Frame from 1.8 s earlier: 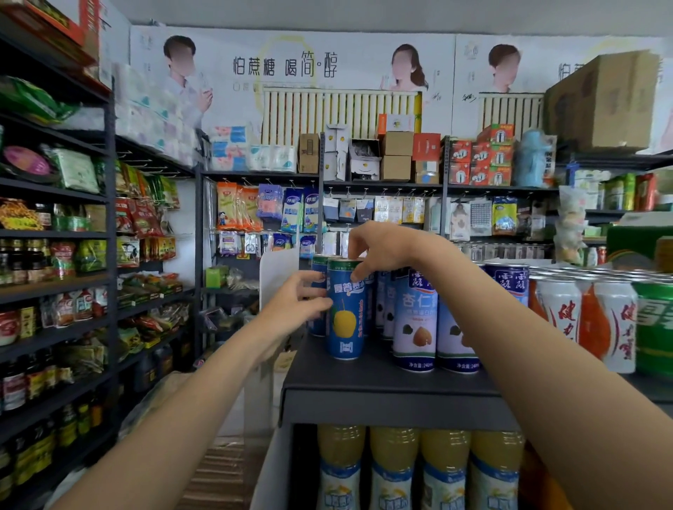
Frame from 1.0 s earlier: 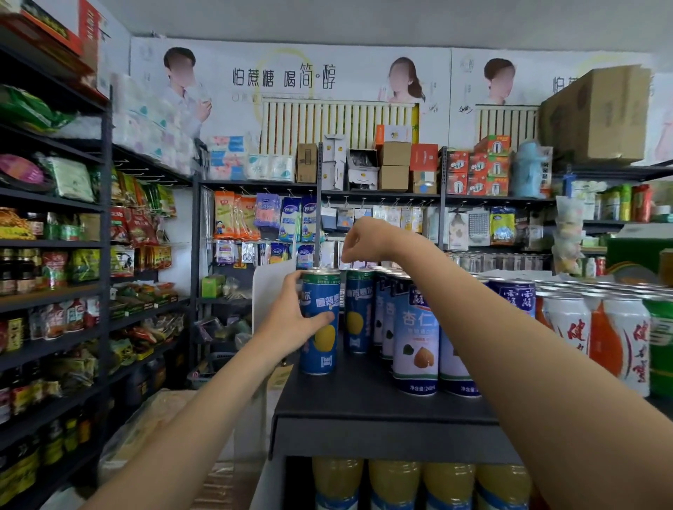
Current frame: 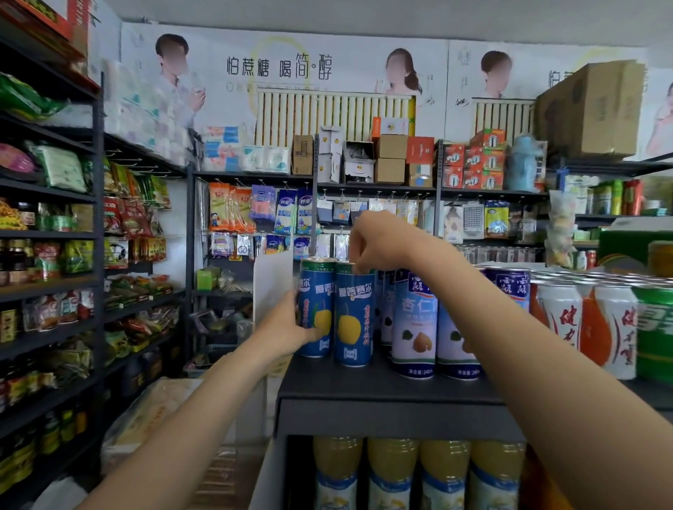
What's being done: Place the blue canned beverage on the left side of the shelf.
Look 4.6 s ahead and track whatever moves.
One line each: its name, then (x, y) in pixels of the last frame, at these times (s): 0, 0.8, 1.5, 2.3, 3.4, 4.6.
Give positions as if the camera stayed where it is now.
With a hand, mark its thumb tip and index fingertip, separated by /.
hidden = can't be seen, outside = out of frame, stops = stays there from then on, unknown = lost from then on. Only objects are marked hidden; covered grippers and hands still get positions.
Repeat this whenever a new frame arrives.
blue can with yellow fruit: (317, 307) hidden hidden hidden hidden (338, 309)
blue can with yellow fruit: (354, 314) (322, 319) (328, 318) (334, 316) (324, 314) (304, 311)
left hand: (327, 333)/(308, 293) (336, 341)/(314, 304) (340, 355)/(316, 303) (323, 335)/(313, 297) (300, 330)/(304, 302) (500, 332)/(501, 274)
right hand: (353, 266)/(354, 260) (327, 260)/(328, 255) (317, 329)/(338, 313) (306, 351)/(329, 325) (309, 344)/(329, 318) (561, 342)/(605, 310)

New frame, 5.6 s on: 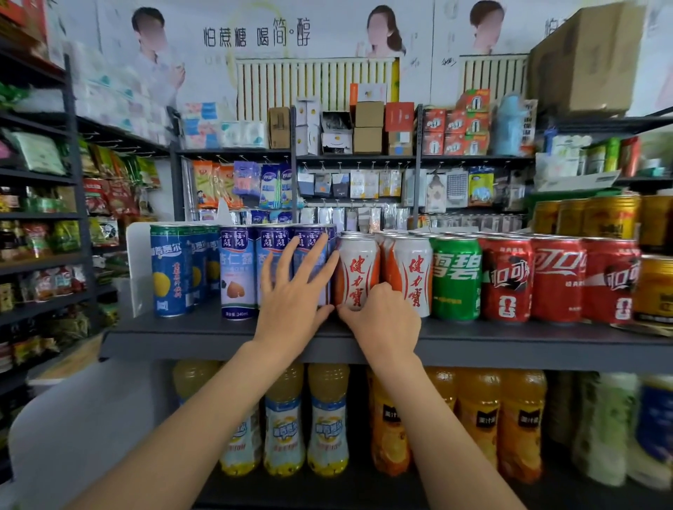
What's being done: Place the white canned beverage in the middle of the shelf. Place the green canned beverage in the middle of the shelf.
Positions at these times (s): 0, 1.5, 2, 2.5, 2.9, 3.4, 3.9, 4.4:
green Sprite can: (456, 278) (453, 273) (507, 281) stops
left hand: (326, 312)/(329, 253) (434, 261)/(419, 215) (507, 255)/(494, 209) (530, 262)/(507, 228) (529, 263)/(505, 228) (515, 240)/(511, 233) (527, 253)/(506, 243) (535, 252)/(512, 240)
right hand: (341, 296)/(370, 295) (441, 291)/(487, 265) (539, 275)/(589, 250) (542, 287)/(578, 280) (539, 293)/(576, 283) (531, 300)/(589, 277) (540, 296)/(576, 275) (535, 291)/(578, 275)

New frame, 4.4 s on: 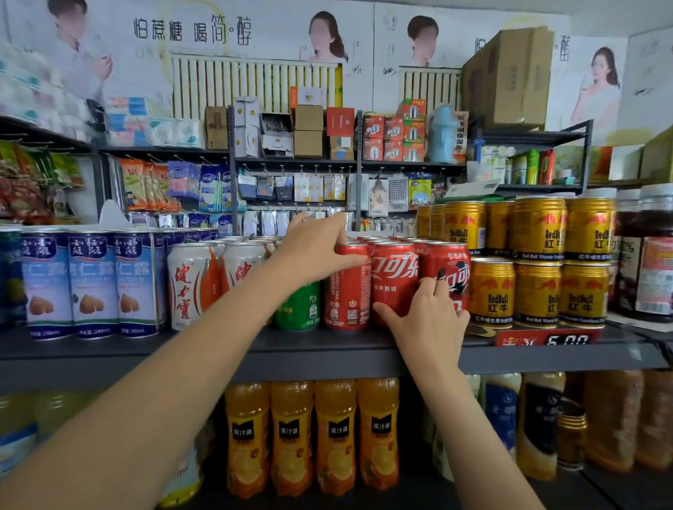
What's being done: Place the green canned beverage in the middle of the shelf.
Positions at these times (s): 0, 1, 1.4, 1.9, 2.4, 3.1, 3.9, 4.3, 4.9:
left hand: (367, 258)/(346, 246) (383, 256)/(352, 241) (386, 258)/(344, 248) (372, 245)/(352, 244) (340, 262)/(342, 248) (357, 261)/(343, 245) (363, 267)/(348, 242) (399, 246)/(374, 227) (392, 257)/(393, 246)
right hand: (375, 297)/(418, 280) (381, 298)/(424, 270) (382, 297)/(424, 271) (369, 285)/(393, 273) (350, 297)/(378, 288) (391, 290)/(432, 278) (371, 304)/(423, 283) (391, 288)/(419, 286) (395, 298)/(425, 289)

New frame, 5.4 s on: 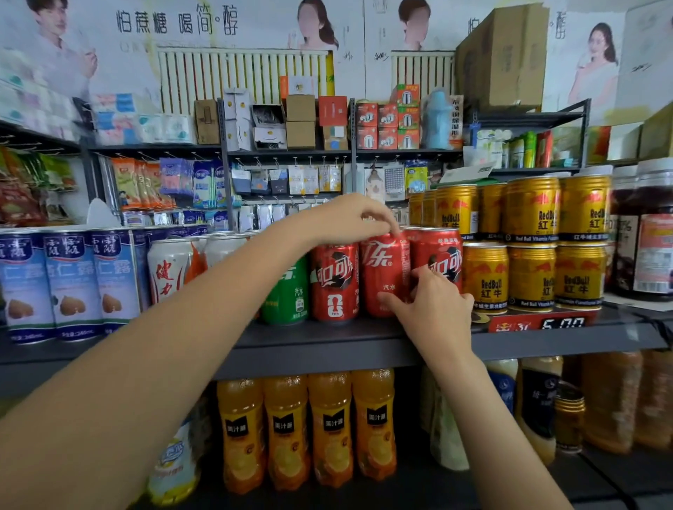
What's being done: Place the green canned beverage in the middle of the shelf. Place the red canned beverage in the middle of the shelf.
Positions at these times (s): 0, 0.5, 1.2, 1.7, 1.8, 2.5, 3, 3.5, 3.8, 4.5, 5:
left hand: (393, 225)/(398, 231) (392, 232)/(391, 234) (344, 255)/(340, 235) (376, 249)/(373, 216) (376, 252)/(375, 225) (387, 228)/(391, 228) (462, 240)/(455, 206) (463, 270)/(462, 220) (484, 215)/(469, 183) (489, 209)/(453, 187) (511, 185)/(474, 166)
right hand: (377, 287)/(411, 270) (364, 290)/(413, 262) (365, 287)/(412, 272) (419, 286)/(463, 290) (421, 285)/(465, 286) (433, 234)/(432, 217) (504, 238)/(504, 214) (487, 270)/(494, 232) (526, 226)/(535, 189) (520, 214)/(542, 167) (501, 250)/(505, 221)

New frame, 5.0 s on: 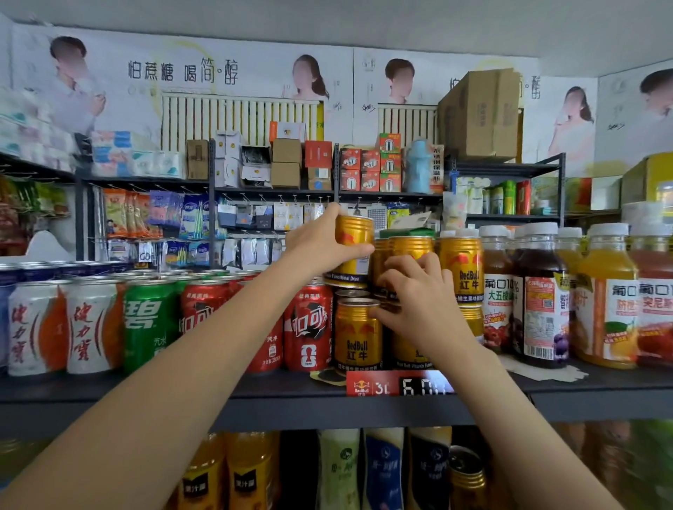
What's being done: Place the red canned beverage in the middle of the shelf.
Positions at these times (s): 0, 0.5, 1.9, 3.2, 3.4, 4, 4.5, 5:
gold Red Bull can: (350, 251) (357, 266) stops
left hand: (377, 242)/(349, 222) (388, 261)/(353, 235) (357, 244)/(358, 239) (336, 212)/(345, 213) (338, 225)/(346, 221) (342, 237)/(347, 238) (348, 233)/(350, 231) (324, 237)/(344, 238)
right hand: (370, 307)/(378, 277) (372, 313)/(387, 260) (421, 232)/(415, 229) (382, 213)/(379, 213) (358, 220)/(354, 219) (358, 238)/(355, 238) (360, 230)/(357, 234) (371, 226)/(357, 234)

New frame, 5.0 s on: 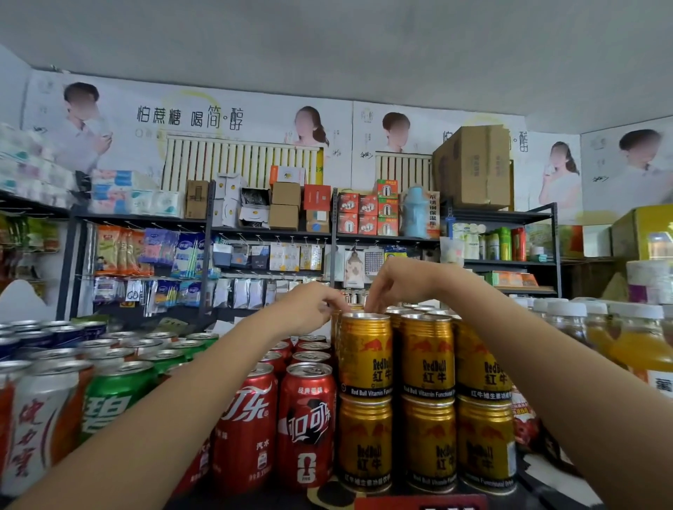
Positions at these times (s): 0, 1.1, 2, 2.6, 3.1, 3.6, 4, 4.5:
left hand: (328, 310)/(350, 310) (336, 308)/(338, 302) (343, 299)/(344, 299) (323, 302)/(350, 302) (411, 324)/(396, 318) (451, 368)/(423, 303) (432, 417)/(400, 402) (447, 402)/(403, 409)
right hand: (381, 300)/(365, 308) (348, 306)/(341, 302) (354, 307)/(352, 304) (369, 296)/(359, 302) (433, 298)/(426, 298) (472, 353)/(465, 304) (485, 405)/(490, 375) (482, 391)/(489, 374)

